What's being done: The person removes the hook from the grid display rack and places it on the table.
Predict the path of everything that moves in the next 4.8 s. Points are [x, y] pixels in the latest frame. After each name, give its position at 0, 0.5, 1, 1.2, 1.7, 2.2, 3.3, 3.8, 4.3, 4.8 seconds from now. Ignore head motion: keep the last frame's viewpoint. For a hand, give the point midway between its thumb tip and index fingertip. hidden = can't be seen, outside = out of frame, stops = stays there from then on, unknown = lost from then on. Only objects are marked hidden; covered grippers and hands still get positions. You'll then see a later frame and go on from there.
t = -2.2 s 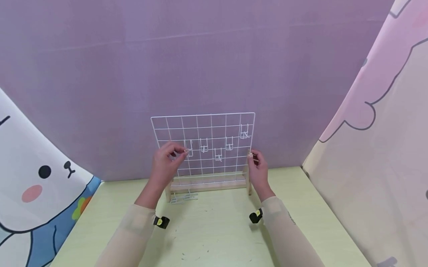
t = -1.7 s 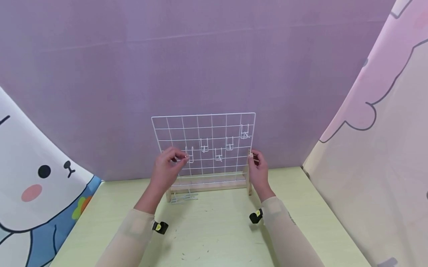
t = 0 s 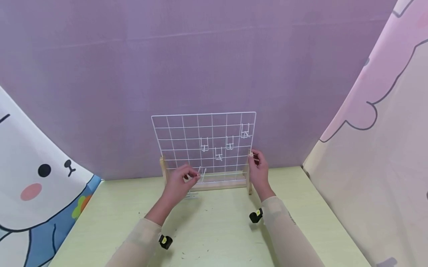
white wire hook: [201, 174] [203, 180] [204, 184] [204, 185] [205, 188] [205, 190] [205, 194] stops
left hand: [198, 177] [199, 182] [200, 185] [200, 187] [202, 190] stops

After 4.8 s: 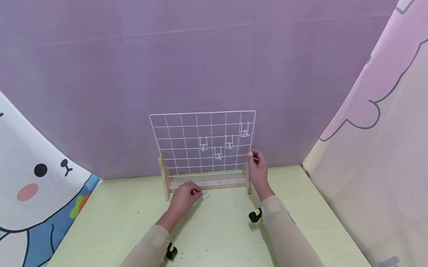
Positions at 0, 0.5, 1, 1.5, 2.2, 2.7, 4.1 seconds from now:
left hand: [200, 193] [200, 192] [199, 186] [194, 173] [198, 159] [200, 153] [204, 152]

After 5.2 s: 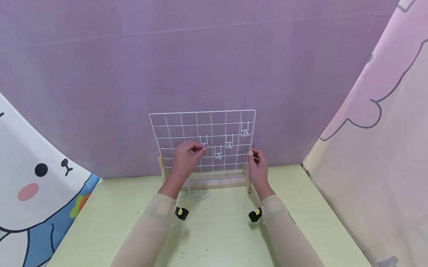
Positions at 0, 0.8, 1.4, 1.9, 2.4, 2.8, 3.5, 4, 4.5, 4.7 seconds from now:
white wire hook: [204, 142] [205, 139] [204, 141] [201, 144] [200, 147] [199, 151] [202, 160] [205, 164] [207, 166] [209, 168]
left hand: [204, 149] [202, 145] [200, 147] [198, 150] [194, 152] [194, 156] [195, 164] [198, 168] [200, 170] [202, 171]

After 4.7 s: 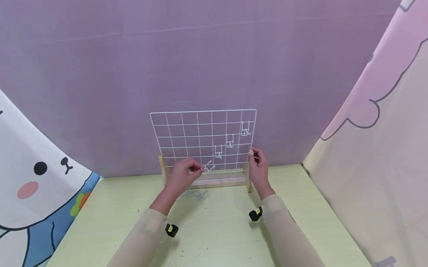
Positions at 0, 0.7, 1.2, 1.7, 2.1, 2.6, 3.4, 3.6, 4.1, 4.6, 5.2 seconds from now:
white wire hook: [209, 167] [213, 173] [216, 176] [218, 179] [218, 184] [217, 187] [217, 190] stops
left hand: [202, 170] [207, 176] [209, 179] [211, 181] [211, 184] stops

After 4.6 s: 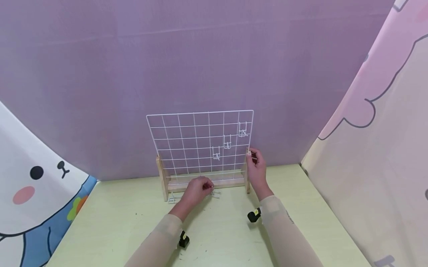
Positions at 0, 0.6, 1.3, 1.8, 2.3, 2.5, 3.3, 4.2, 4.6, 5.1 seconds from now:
left hand: [212, 189] [212, 188] [210, 183] [213, 171] [216, 164] [217, 163] [219, 161] stops

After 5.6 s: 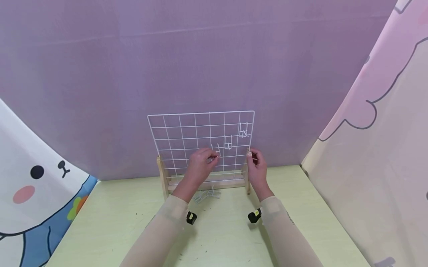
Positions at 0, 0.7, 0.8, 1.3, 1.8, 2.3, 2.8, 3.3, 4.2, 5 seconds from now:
white wire hook: [215, 151] [217, 149] [216, 149] [214, 153] [215, 157] [216, 162] [216, 167] [215, 174] [212, 185] [209, 190]
left hand: [217, 157] [213, 155] [213, 154] [209, 158] [210, 162] [210, 166] [210, 172] [210, 177] [207, 185] [205, 191]

